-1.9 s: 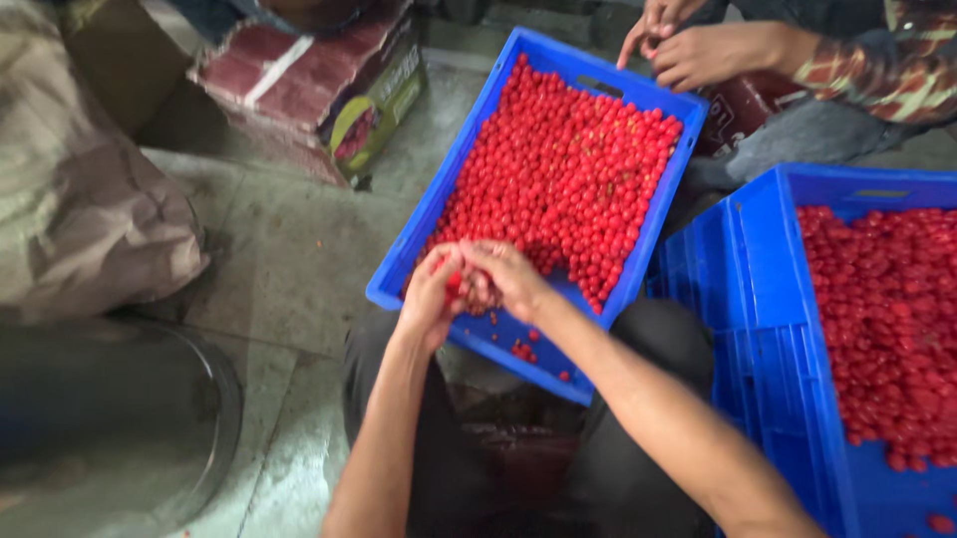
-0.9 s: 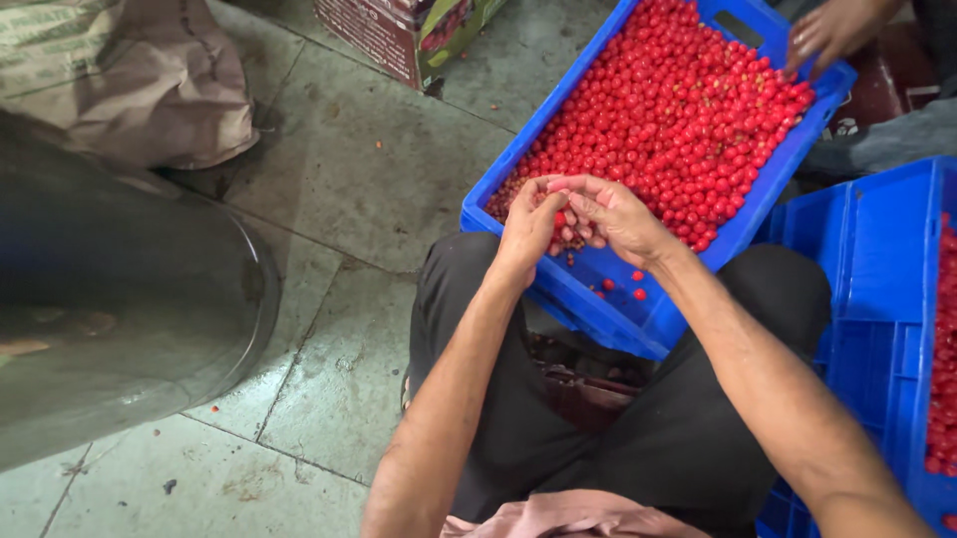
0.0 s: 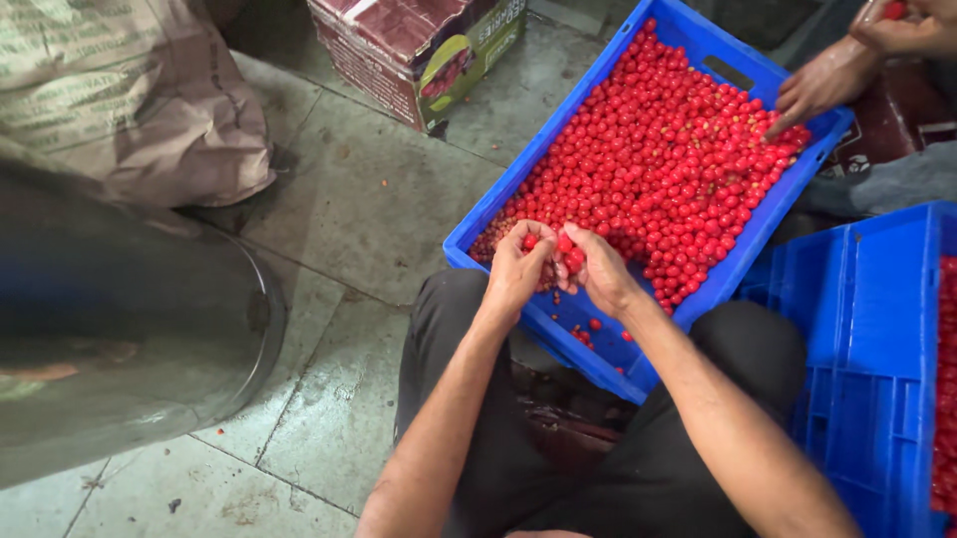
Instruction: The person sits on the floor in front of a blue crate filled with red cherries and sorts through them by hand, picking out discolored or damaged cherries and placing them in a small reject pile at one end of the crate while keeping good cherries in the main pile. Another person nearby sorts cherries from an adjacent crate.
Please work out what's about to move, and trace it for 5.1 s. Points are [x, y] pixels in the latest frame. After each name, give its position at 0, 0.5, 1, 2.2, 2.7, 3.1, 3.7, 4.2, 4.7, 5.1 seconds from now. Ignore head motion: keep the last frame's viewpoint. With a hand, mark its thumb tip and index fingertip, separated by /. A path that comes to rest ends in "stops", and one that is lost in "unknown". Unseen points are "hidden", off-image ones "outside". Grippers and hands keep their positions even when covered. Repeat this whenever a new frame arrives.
handful of red cherries: [556, 248] [514, 255] [509, 272] [560, 270] [547, 259] [561, 268] [562, 269] [557, 278] [558, 272] [566, 272]
left hand: [551, 241]/[551, 238] [506, 227]/[528, 216] [497, 241]/[511, 239] [569, 258]/[567, 254] [557, 256]/[559, 255] [552, 247]/[552, 248] [567, 244]/[567, 250] [568, 246]/[566, 254] [547, 229]/[564, 233] [564, 238]/[577, 239]
right hand: [573, 227]/[559, 252] [528, 232]/[526, 243] [541, 230]/[534, 231] [595, 272]/[591, 297] [569, 249]/[562, 269] [571, 247]/[562, 243] [572, 241]/[562, 262] [566, 244]/[553, 256] [579, 241]/[570, 261] [578, 248]/[560, 252]

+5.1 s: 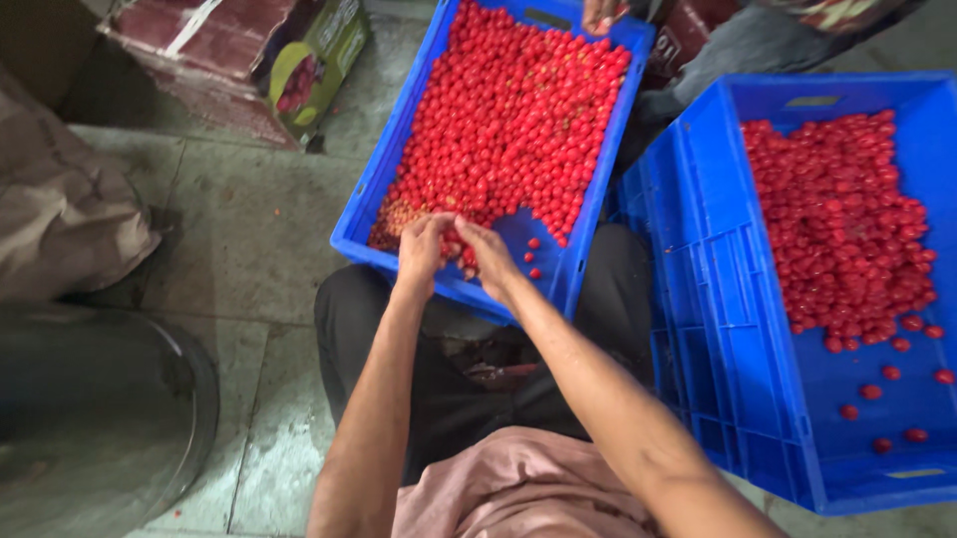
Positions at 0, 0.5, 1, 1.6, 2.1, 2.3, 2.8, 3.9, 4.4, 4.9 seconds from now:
handful of red cherries: [456, 244] [454, 242] [468, 248] [472, 251] [468, 246] [485, 259] [481, 255] [488, 257] [498, 249] [487, 258]
left hand: [443, 212]/[457, 210] [433, 204]/[446, 206] [466, 222]/[474, 225] [431, 210]/[443, 197] [440, 207]/[452, 208] [473, 220]/[479, 222] [459, 223]/[460, 221] [480, 232]/[486, 234] [437, 212]/[443, 201] [475, 217]/[484, 219]
right hand: [458, 218]/[444, 227] [467, 215]/[461, 234] [470, 216]/[466, 236] [488, 220]/[478, 232] [490, 226]/[484, 238] [484, 230]/[479, 244] [485, 240]/[469, 240] [488, 226]/[479, 240] [503, 223]/[491, 238] [487, 229]/[478, 240]

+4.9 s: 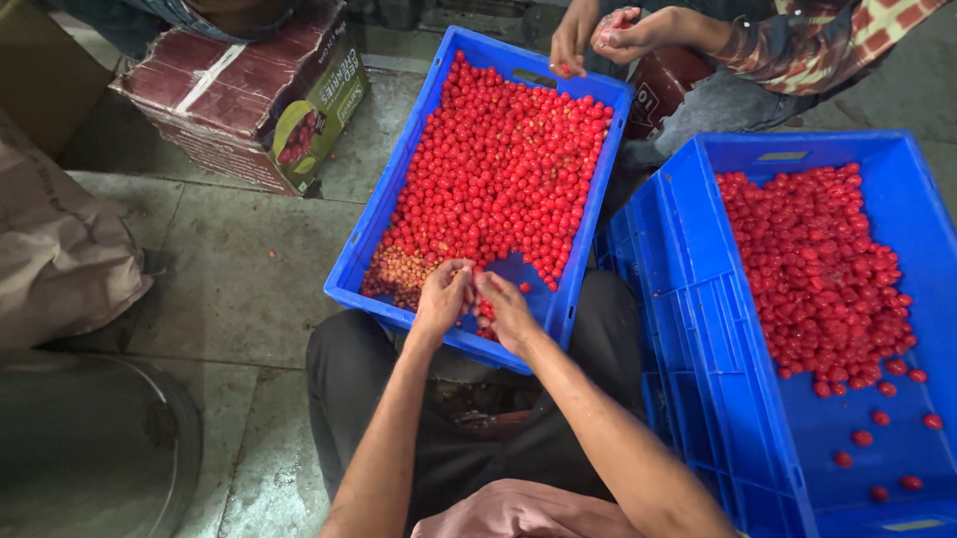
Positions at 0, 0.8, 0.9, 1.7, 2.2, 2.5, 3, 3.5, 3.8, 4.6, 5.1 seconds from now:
left hand: [469, 264]/[478, 265] [477, 276]/[475, 282] [480, 281]/[475, 278] [447, 273]/[440, 243] [472, 274]/[478, 271] [481, 278]/[483, 280] [466, 283]/[474, 258] [478, 276]/[478, 283] [482, 274]/[485, 277] [482, 277]/[470, 276] [467, 291]/[478, 248]

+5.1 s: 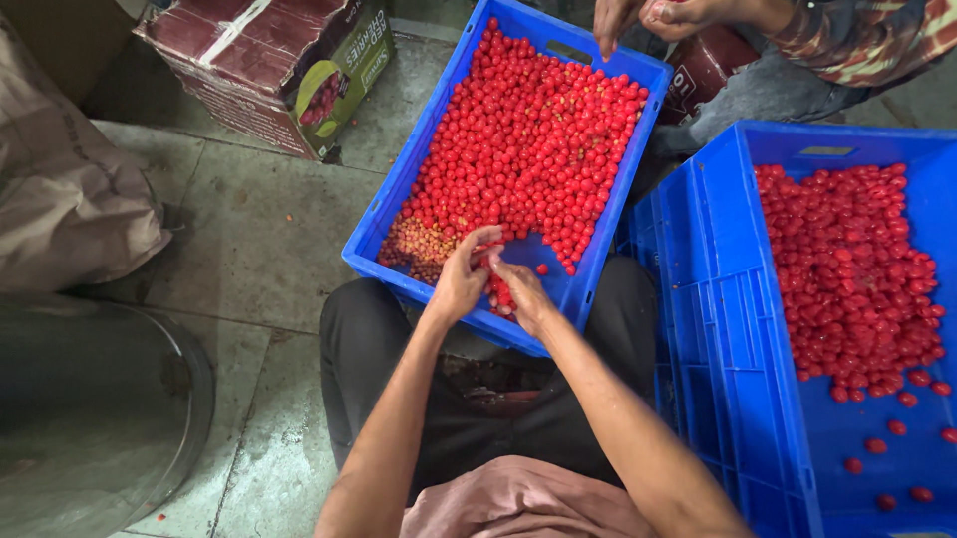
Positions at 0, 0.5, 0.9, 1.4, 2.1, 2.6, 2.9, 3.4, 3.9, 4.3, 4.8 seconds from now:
handful of red cherries: [499, 287] [505, 285] [508, 284] [506, 280] [873, 238] hidden hidden hidden hidden hidden hidden
handful of red cherries: hidden hidden hidden hidden hidden hidden hidden hidden [527, 302] [538, 245] [506, 240]
left hand: [485, 269]/[501, 225] [502, 259]/[503, 253] [503, 251]/[509, 250] [490, 234]/[495, 242] [474, 227]/[473, 242] [481, 236]/[476, 244] [485, 240]/[479, 248] [487, 240]/[480, 246] [457, 213]/[490, 217] [517, 211]/[536, 196] [487, 206]/[511, 195]
right hand: [492, 253]/[482, 277] [501, 256]/[492, 261] [504, 253]/[499, 264] [504, 262]/[491, 258] [835, 217]/[841, 211] [521, 294]/[517, 293] [529, 266]/[532, 241] [503, 326]/[507, 318] [495, 285]/[497, 288] [558, 211]/[552, 212] [517, 215]/[512, 215]

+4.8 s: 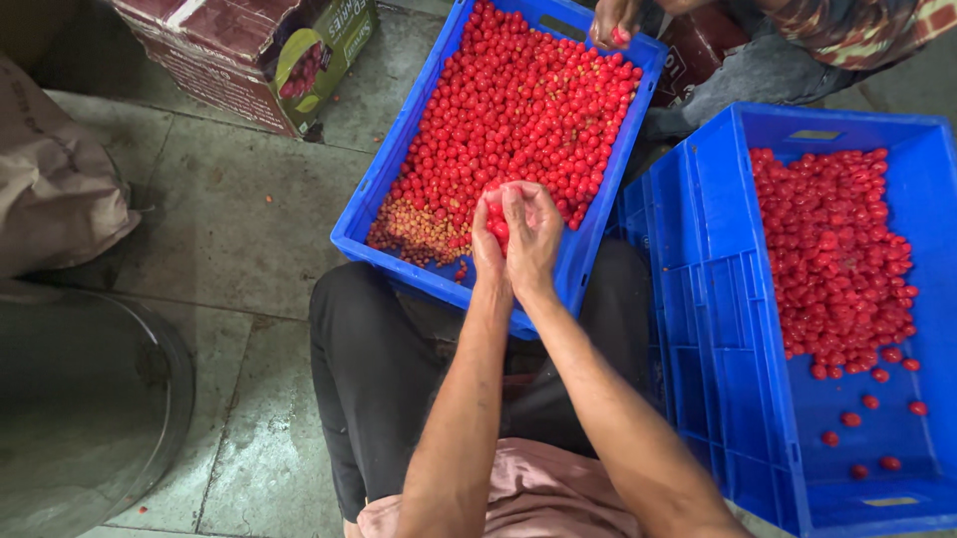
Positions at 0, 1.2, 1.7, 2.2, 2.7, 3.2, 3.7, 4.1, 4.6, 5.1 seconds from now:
handful of red cherries: [499, 221] [458, 260] [454, 259] [459, 263] [462, 253] [463, 259] [462, 255] [458, 255] [463, 253] [467, 254]
left hand: [479, 186]/[503, 175] [467, 244]/[472, 241] [459, 237]/[461, 235] [462, 239]/[469, 231] [473, 246]/[475, 237] [471, 251]/[476, 239] [473, 252]/[471, 239] [462, 234]/[464, 230] [473, 242]/[471, 238] [477, 243]/[482, 240]
right hand: [513, 196]/[506, 195] [480, 237]/[473, 256] [485, 231]/[475, 250] [476, 237]/[464, 246] [484, 236]/[475, 246] [487, 240]/[485, 263] [483, 241]/[474, 251] [480, 245]/[470, 239] [487, 240]/[478, 237] [488, 239]/[480, 258]

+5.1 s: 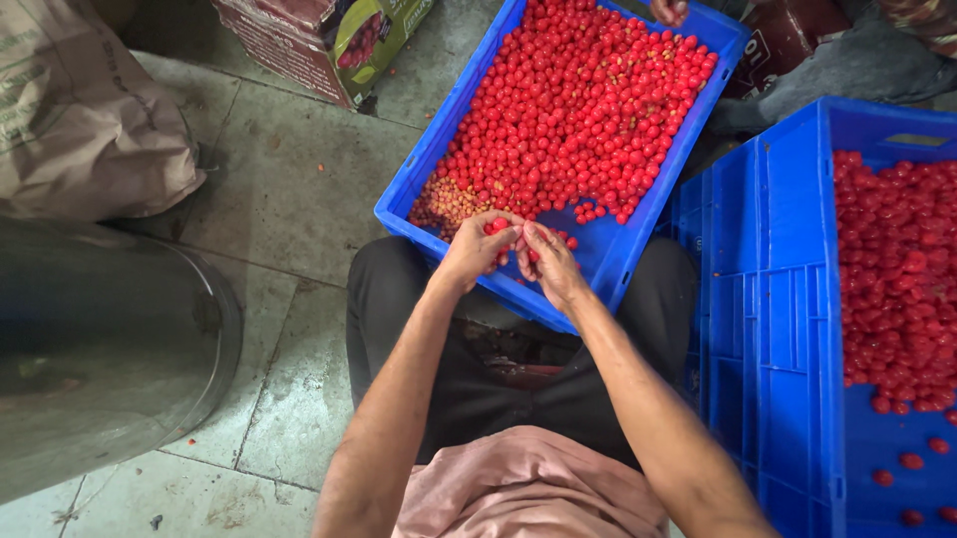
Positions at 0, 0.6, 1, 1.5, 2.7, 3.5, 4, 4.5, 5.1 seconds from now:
left hand: [519, 229]/[524, 226] [517, 231]/[517, 235] [514, 232]/[517, 228] [514, 227]/[530, 223] [511, 228]/[525, 219] [518, 231]/[520, 230] [511, 226]/[521, 219] [521, 229]/[524, 228] [500, 208]/[506, 214]

